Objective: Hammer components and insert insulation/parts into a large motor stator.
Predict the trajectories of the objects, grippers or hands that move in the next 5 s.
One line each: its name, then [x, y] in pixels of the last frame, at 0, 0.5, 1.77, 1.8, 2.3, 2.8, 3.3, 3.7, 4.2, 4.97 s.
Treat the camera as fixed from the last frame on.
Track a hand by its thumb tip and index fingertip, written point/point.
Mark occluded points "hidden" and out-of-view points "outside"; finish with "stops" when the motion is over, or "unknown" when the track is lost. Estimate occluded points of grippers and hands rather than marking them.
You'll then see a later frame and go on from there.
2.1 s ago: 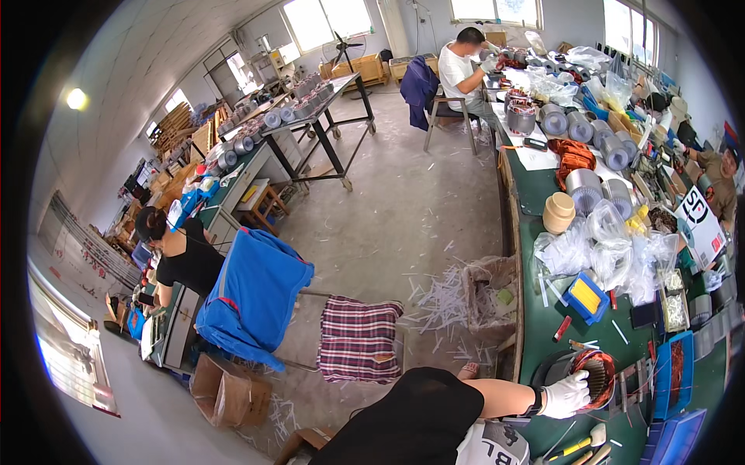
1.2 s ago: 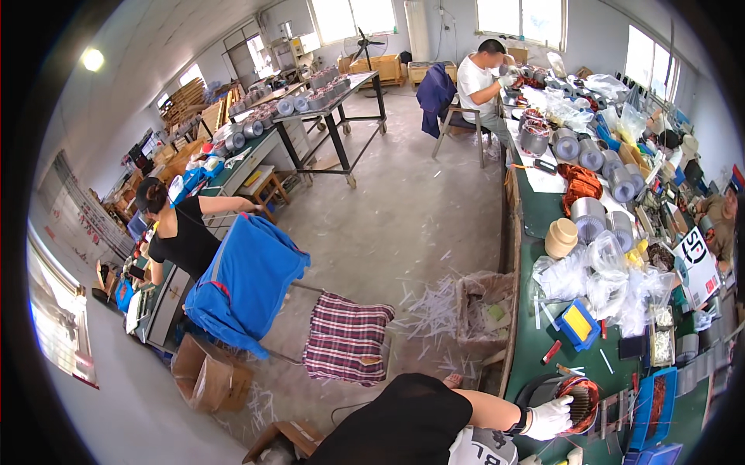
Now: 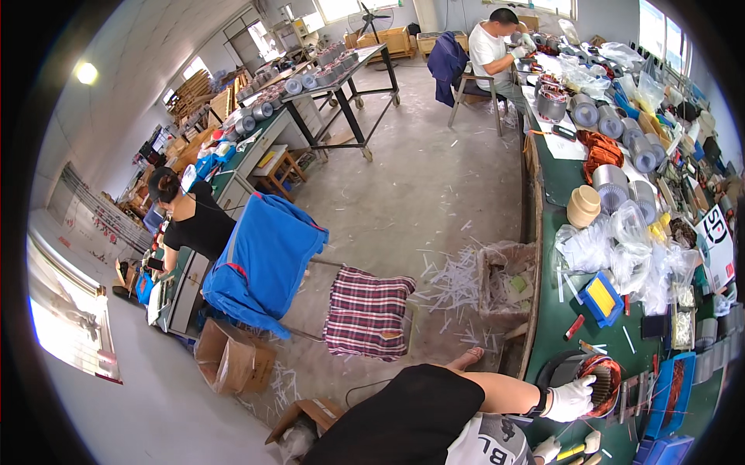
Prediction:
long thin metal tool with black handle: hidden hidden outside outside outside outside outside outside [586, 439] hidden
long pale wooden stick: [592, 460] [592, 460] [592, 460] [592, 460] [592, 460] [592, 460] [592, 460] [592, 460] outside [585, 449]
left hand: [580, 410]/[579, 408] [579, 410]/[580, 406] [565, 413]/[578, 404] [568, 410]/[577, 401] [562, 408]/[580, 397] [566, 410]/[576, 400] [572, 412]/[575, 401] [561, 405]/[572, 394] [605, 368]/[596, 375] [621, 269]/[625, 250]
right hand: [554, 441]/[550, 444] [556, 436]/[548, 440] outside outside outside/[546, 454] outside/[545, 460] [562, 457]/[562, 453] outside outside [558, 454]/[560, 452]

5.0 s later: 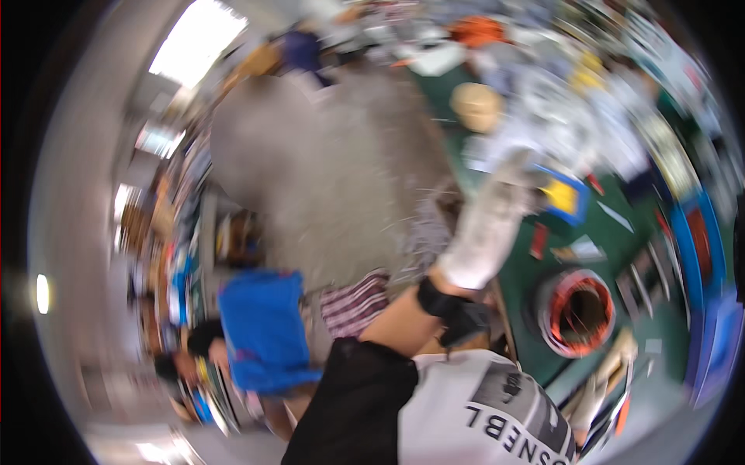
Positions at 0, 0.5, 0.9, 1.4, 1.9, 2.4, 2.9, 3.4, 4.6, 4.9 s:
left hand: [515, 196]/[523, 158] [383, 322]/[390, 309] [327, 355]/[328, 341] [286, 374]/[282, 374] [268, 393]/[268, 390] [275, 379]/[279, 374] [283, 375]/[289, 376] [285, 379]/[287, 375] [295, 425]/[301, 423] [298, 425]/[301, 423]
right hand: [593, 376]/[595, 372] [538, 325]/[537, 318] [365, 327]/[364, 317] [284, 339]/[288, 342] [272, 385]/[272, 381] [273, 381]/[273, 377] [276, 387]/[276, 387] [274, 390]/[275, 388] [257, 381]/[267, 398] [255, 383]/[265, 401]

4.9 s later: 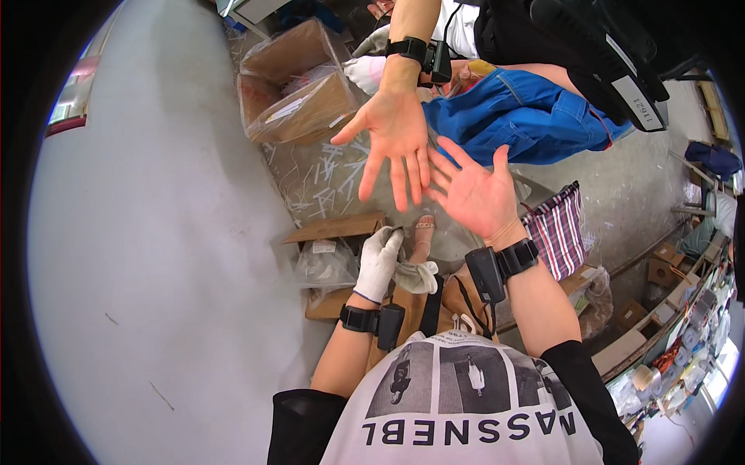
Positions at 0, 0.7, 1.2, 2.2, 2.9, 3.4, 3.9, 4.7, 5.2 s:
left hand: [399, 233]/[403, 236] [397, 232]/[404, 235] [398, 230]/[404, 232] [426, 156]/[442, 159] [564, 185]/[569, 185] [677, 274]/[683, 261] [671, 268]/[689, 257] [673, 289]/[670, 280] [731, 290]/[740, 268]

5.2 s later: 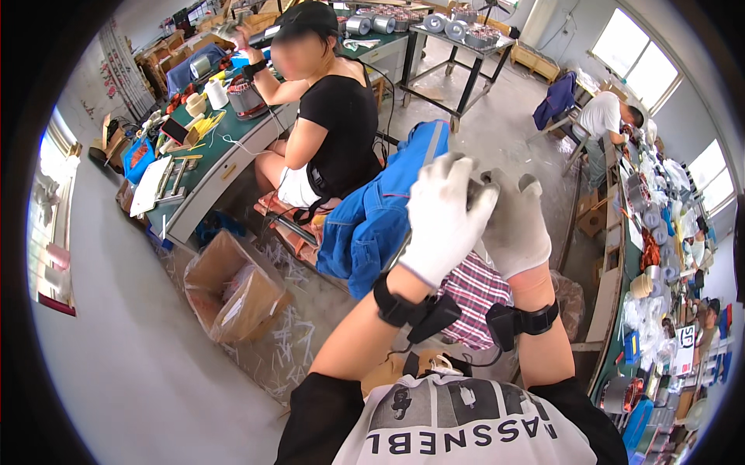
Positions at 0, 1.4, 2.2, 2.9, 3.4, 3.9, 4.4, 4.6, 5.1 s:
left hand: [479, 182]/[472, 167] [520, 215]/[517, 199] [504, 230]/[504, 221] [485, 228]/[477, 218] [468, 254]/[467, 248] [237, 262]/[265, 233] [280, 259]/[303, 246] [324, 246]/[354, 230] [377, 238]/[414, 223]
right hand: [519, 181]/[491, 176] [574, 169]/[570, 139] [490, 165]/[489, 167] [537, 156]/[494, 146] [547, 156]/[527, 139] [466, 297]/[456, 297] [458, 306]/[453, 303] [421, 282]/[418, 264] [384, 268]/[378, 234]

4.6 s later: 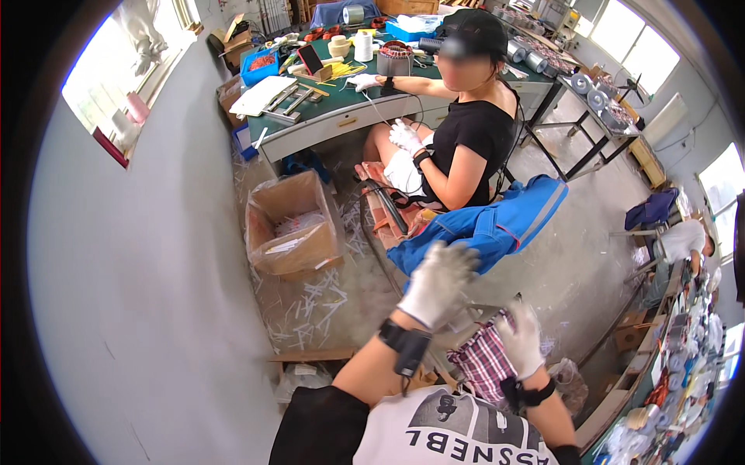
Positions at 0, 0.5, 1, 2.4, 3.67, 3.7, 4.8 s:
left hand: [438, 243]/[469, 244] [487, 263]/[519, 267] [472, 269]/[490, 276] [433, 292]/[440, 295] [517, 379]/[519, 366] [521, 390]/[522, 378] outside
right hand: [498, 320]/[503, 304] [487, 294]/[497, 263] [505, 318]/[519, 300] [489, 360]/[493, 342] [494, 424]/[492, 423] [495, 431]/[493, 429] outside

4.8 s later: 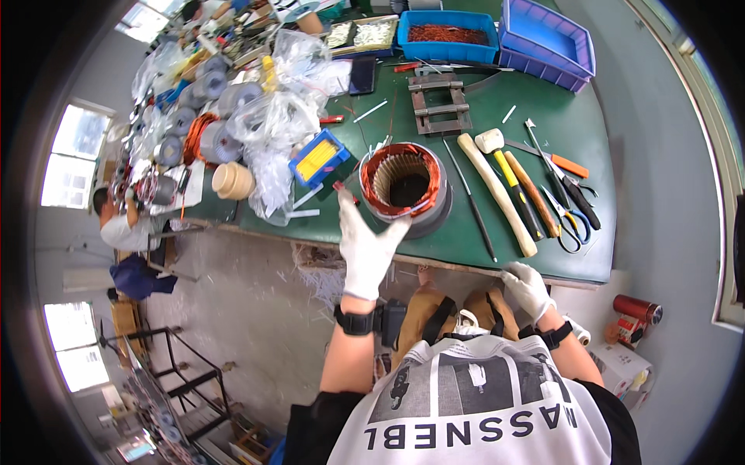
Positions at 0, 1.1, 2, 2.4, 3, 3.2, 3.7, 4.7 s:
long pale wooden stick: [499, 193] [484, 182] [389, 45] [442, 8] [402, 23] [369, 37] [389, 22] [259, 118]
white mallet with yellow handle: [506, 172] [506, 172] [494, 178] [509, 158] [467, 140] [446, 140] [480, 169] [423, 144]
left hand: [398, 217]/[342, 188] [398, 260]/[396, 255] [339, 4]/[375, 3] outside/[438, 0] [357, 23]/[386, 12] [310, 35]/[347, 27] [329, 43]/[375, 16] [169, 149]/[197, 107]
right hand: [504, 275]/[503, 270] [480, 195]/[487, 188] [492, 188]/[498, 186] [513, 162]/[509, 170] [478, 133]/[477, 138] [457, 138]/[459, 143] [485, 170]/[483, 176] [418, 155]/[428, 148]

